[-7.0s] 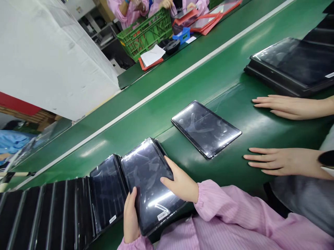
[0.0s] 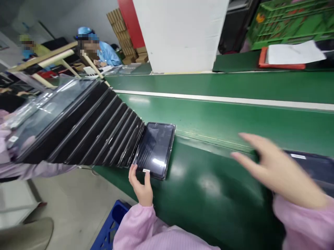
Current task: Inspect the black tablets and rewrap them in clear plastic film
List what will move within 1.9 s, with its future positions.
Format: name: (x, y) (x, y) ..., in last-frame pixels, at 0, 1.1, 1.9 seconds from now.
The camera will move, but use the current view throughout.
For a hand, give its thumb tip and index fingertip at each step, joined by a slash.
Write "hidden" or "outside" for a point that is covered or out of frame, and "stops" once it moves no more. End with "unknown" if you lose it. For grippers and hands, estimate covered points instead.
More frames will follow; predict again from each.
black tablet in clear film with white label: (156, 149) (193, 168) (210, 182)
left hand: (147, 171)/(137, 165) (171, 183)/(162, 168) (189, 194)/(186, 178)

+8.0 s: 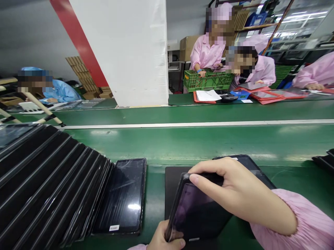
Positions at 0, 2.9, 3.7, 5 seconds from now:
black tablet in clear film with white label: (199, 208) (183, 188) (197, 209) (197, 212)
left hand: (184, 242)/(182, 232) (172, 239)/(170, 210) (171, 240)/(170, 221) (162, 226)/(161, 226)
right hand: (193, 173)/(187, 185) (200, 213)/(184, 200) (201, 186)/(175, 178) (201, 159)/(190, 153)

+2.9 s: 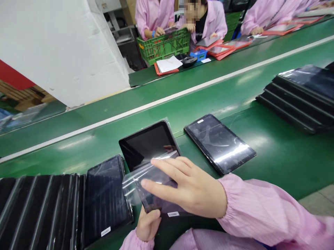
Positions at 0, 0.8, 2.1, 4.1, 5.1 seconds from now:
black tablet in clear film with white label: (156, 167) (170, 179) (174, 180) (157, 162) (156, 155)
left hand: (159, 210)/(155, 187) (159, 210)/(157, 196) (150, 204)/(150, 203) (142, 143)/(142, 130) (148, 135)/(155, 126)
right hand: (164, 187)/(143, 184) (156, 163)/(125, 168) (163, 133)/(151, 131) (151, 153)/(145, 138) (155, 151)/(149, 140)

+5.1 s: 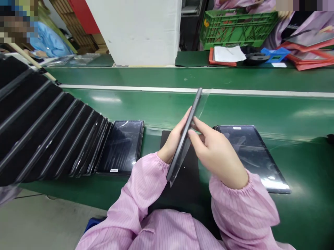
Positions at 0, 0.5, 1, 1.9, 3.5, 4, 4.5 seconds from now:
black tablet in clear film with white label: (185, 135) (185, 134) (178, 133) (178, 134) (210, 174) (211, 178) (207, 179)
left hand: (187, 114)/(196, 109) (187, 113)/(197, 115) (184, 116)/(185, 119) unknown
right hand: (190, 130)/(185, 118) (188, 131)/(185, 118) (163, 163)/(172, 118) (169, 148)/(180, 115) (214, 157)/(221, 114) (230, 158)/(236, 131) unknown

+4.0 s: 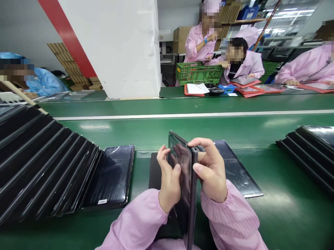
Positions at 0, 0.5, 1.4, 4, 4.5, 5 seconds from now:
black tablet in clear film with white label: (185, 184) (183, 185) (192, 162) (182, 184) (218, 188) (179, 174)
left hand: (174, 159)/(166, 148) (163, 127)/(173, 148) (183, 119)/(183, 136) unknown
right hand: (190, 164)/(189, 146) (200, 238)/(190, 204) (200, 162)/(195, 146) (188, 153)/(189, 163) (218, 194)/(221, 185) (196, 209)/(197, 209)

